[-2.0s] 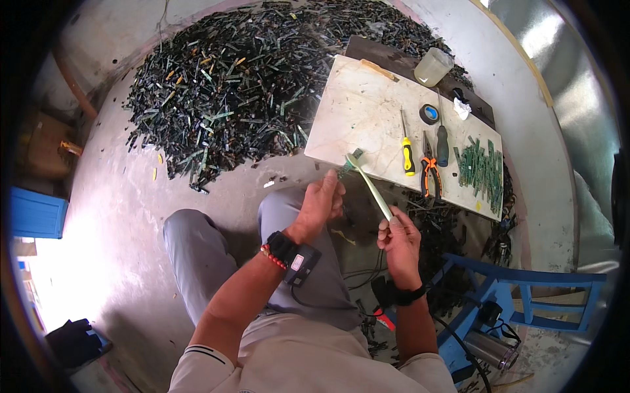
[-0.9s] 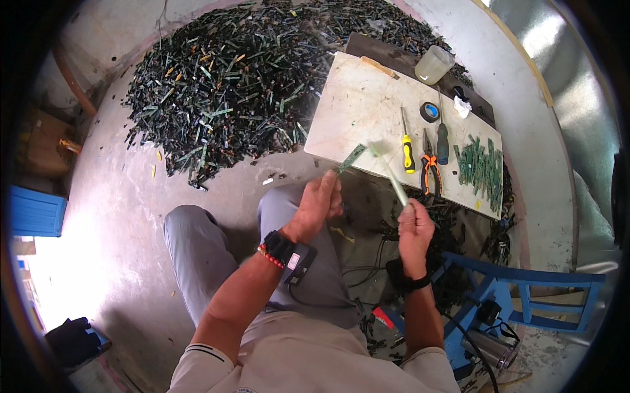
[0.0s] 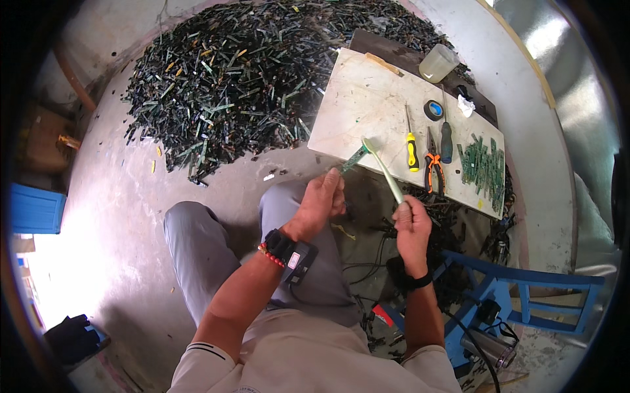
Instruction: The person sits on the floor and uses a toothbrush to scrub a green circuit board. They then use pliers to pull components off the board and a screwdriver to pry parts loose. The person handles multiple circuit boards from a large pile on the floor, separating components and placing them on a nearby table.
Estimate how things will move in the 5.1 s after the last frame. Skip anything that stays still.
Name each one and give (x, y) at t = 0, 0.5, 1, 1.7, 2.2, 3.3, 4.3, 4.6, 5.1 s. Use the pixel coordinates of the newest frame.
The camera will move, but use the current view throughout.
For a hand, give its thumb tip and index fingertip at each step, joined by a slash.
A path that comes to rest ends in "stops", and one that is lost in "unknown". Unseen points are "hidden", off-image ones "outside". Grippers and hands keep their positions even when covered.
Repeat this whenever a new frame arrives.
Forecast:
pale green toothbrush: (386, 172) (389, 176) (396, 173) (403, 171) (407, 153) (390, 138) (366, 188) (383, 180) (375, 180)
narrow green circuit board: (353, 159) (355, 159) (355, 160) (354, 161) (368, 173) (360, 171) (357, 166) stops
left hand: (336, 168)/(341, 189) (336, 170)/(341, 190) (334, 169)/(340, 190) (333, 171)/(338, 192) (342, 180)/(344, 203) (337, 179)/(339, 203) (338, 175)/(341, 198) stops
right hand: (399, 206)/(398, 198) (401, 208)/(398, 205) (406, 206)/(407, 201) (415, 201)/(415, 196) (401, 179)/(397, 176) (385, 157)/(380, 167) (382, 211)/(380, 205) (390, 203)/(387, 202) (389, 204)/(384, 202)

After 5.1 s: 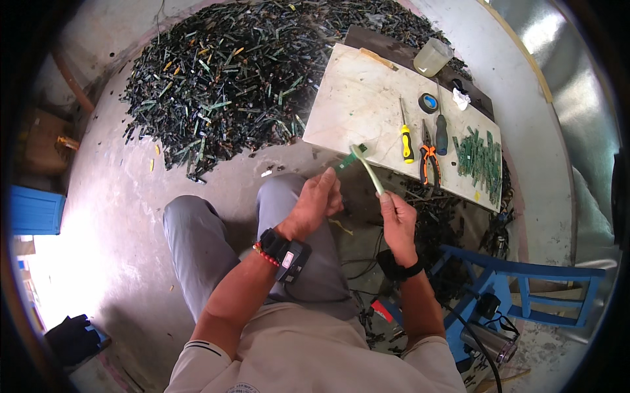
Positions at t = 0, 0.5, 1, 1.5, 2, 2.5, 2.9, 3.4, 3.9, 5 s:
pale green toothbrush: (370, 172) (365, 173) (396, 164) (357, 167) (363, 169) (370, 170) (382, 166) (364, 200) (407, 182) (369, 155)
narrow green circuit board: (350, 157) (349, 158) (349, 158) (355, 176) (361, 188) (356, 186) (353, 179) (357, 181) (358, 181) (346, 203)
left hand: (331, 167)/(335, 190) (330, 166)/(335, 189) (330, 167)/(335, 190) (340, 176)/(338, 200) (345, 177)/(339, 204) (347, 184)/(349, 209) (348, 194)/(346, 211) (353, 195)/(349, 212) (349, 193)/(345, 210) (338, 193)/(347, 218)
right hand: (384, 195)/(380, 194) (377, 197)/(373, 197) (402, 189)/(396, 190) (373, 182)/(371, 165) (368, 195)/(371, 206) (357, 192)/(356, 200) (374, 187)/(362, 189) (386, 218)/(385, 224) (417, 207)/(412, 214) (362, 183)/(364, 194)

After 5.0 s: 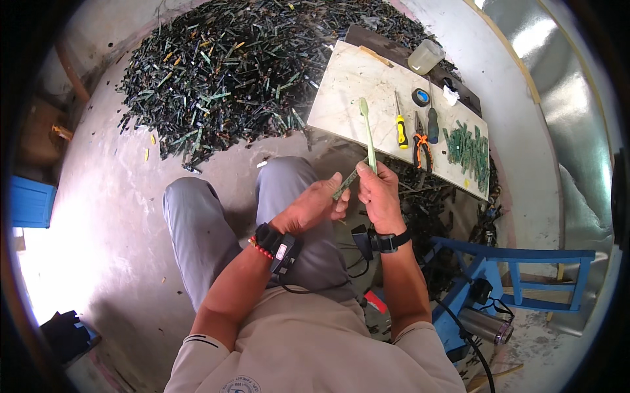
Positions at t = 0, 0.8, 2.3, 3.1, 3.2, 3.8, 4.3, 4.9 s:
pale green toothbrush: (369, 139) (385, 176) (378, 186) (384, 168) (370, 160) (351, 146) (348, 149) (351, 181)
narrow green circuit board: (348, 183) (359, 173) hidden (360, 173) (359, 178) (346, 165) (344, 168) (367, 202)
right hand: (362, 164)/(364, 175) (397, 199)/(394, 207) (397, 206)/(395, 217) (377, 192)/(376, 192) (365, 184)/(361, 183) (352, 172)/(347, 176) (353, 180)/(350, 179) (369, 198)/(369, 196)

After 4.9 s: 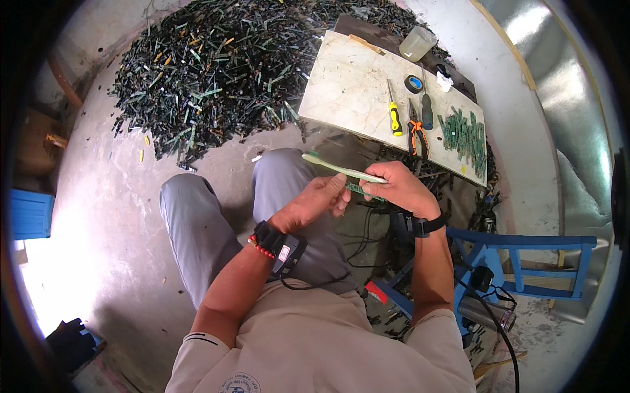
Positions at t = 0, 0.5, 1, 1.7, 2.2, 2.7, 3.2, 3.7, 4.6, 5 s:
pale green toothbrush: (345, 171) (385, 142) (372, 129) (381, 129) (450, 48) (438, 42) (425, 40) stops
narrow green circuit board: (362, 192) (330, 122) (331, 123) (337, 126) (341, 138) (337, 138) (340, 136) (343, 150) (352, 150) (355, 151)
left hand: (342, 173)/(346, 200) (304, 120)/(319, 139) (309, 120)/(320, 140) (313, 124)/(325, 143) (312, 134)/(323, 154) (309, 134)/(321, 156) (310, 133)/(323, 154) (308, 141)/(328, 170) (323, 152)/(332, 175) (331, 155)/(337, 177)
right hand: (364, 188)/(364, 185) (392, 172)/(390, 165) (373, 160)/(377, 151) (384, 157)/(387, 148) (461, 68)/(458, 65) (452, 39)/(448, 43) (381, 129)/(381, 125) (366, 147)/(359, 140) (361, 161)/(367, 150) (347, 168)/(349, 160)

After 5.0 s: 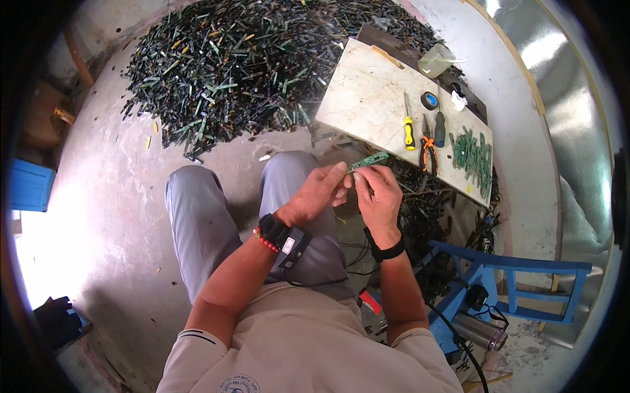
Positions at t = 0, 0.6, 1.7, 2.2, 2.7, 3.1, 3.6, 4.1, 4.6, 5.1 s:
orange and black pliers: (428, 143) (428, 143) (428, 145) (423, 192) (380, 212) (382, 205) (377, 204) (371, 206) (370, 219) (371, 218)
left hand: (344, 163)/(347, 185) (351, 171)/(350, 192) (345, 167)/(344, 190) (345, 166)/(344, 189) (344, 166)/(343, 190) (348, 170)/(346, 193) (351, 173)/(349, 194) (350, 172)/(347, 194) (346, 172)/(344, 196) (345, 174)/(343, 198)
right hand: (358, 177)/(361, 170) (370, 167)/(374, 167) (415, 158)/(436, 154) (439, 209)/(408, 195) (379, 239)/(376, 213) (383, 231)/(396, 200) (379, 229)/(391, 201) (373, 228)/(378, 218) (372, 246)/(356, 236) (377, 239)/(359, 237)

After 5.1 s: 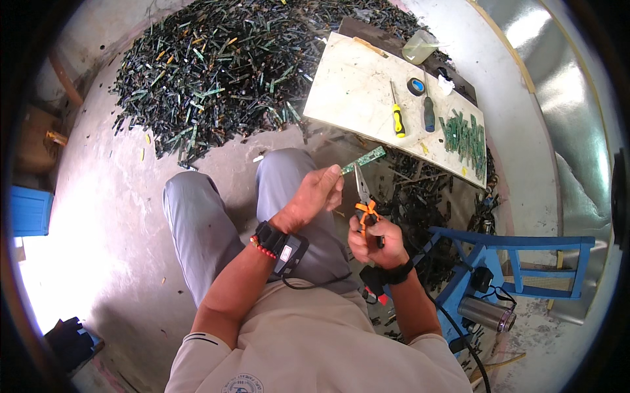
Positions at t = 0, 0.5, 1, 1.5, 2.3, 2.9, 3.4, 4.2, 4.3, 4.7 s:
narrow green circuit board: (363, 160) (357, 158) (356, 159) (355, 164) (355, 155) (351, 153) (359, 157) (480, 144) (480, 144) hidden
orange and black pliers: (366, 207) (365, 199) (373, 195) (374, 195) (399, 182) (419, 125) (414, 126) stops
left hand: (337, 166)/(337, 190) (336, 164)/(336, 186) (339, 164)/(339, 189) (342, 168)/(342, 191) (333, 162)/(334, 186) (326, 159)/(328, 184) (332, 164)/(331, 189) (334, 168)/(333, 192) (335, 169)/(335, 192) (331, 178)/(327, 199)
right hand: (375, 228)/(357, 228) (368, 221)/(369, 200) (375, 218)/(387, 190) (379, 216)/(388, 192) (394, 197)/(387, 185) (412, 133)/(424, 134) (348, 169)/(340, 172) (484, 153)/(476, 155) (468, 162)/(460, 162) (377, 184)/(372, 187)

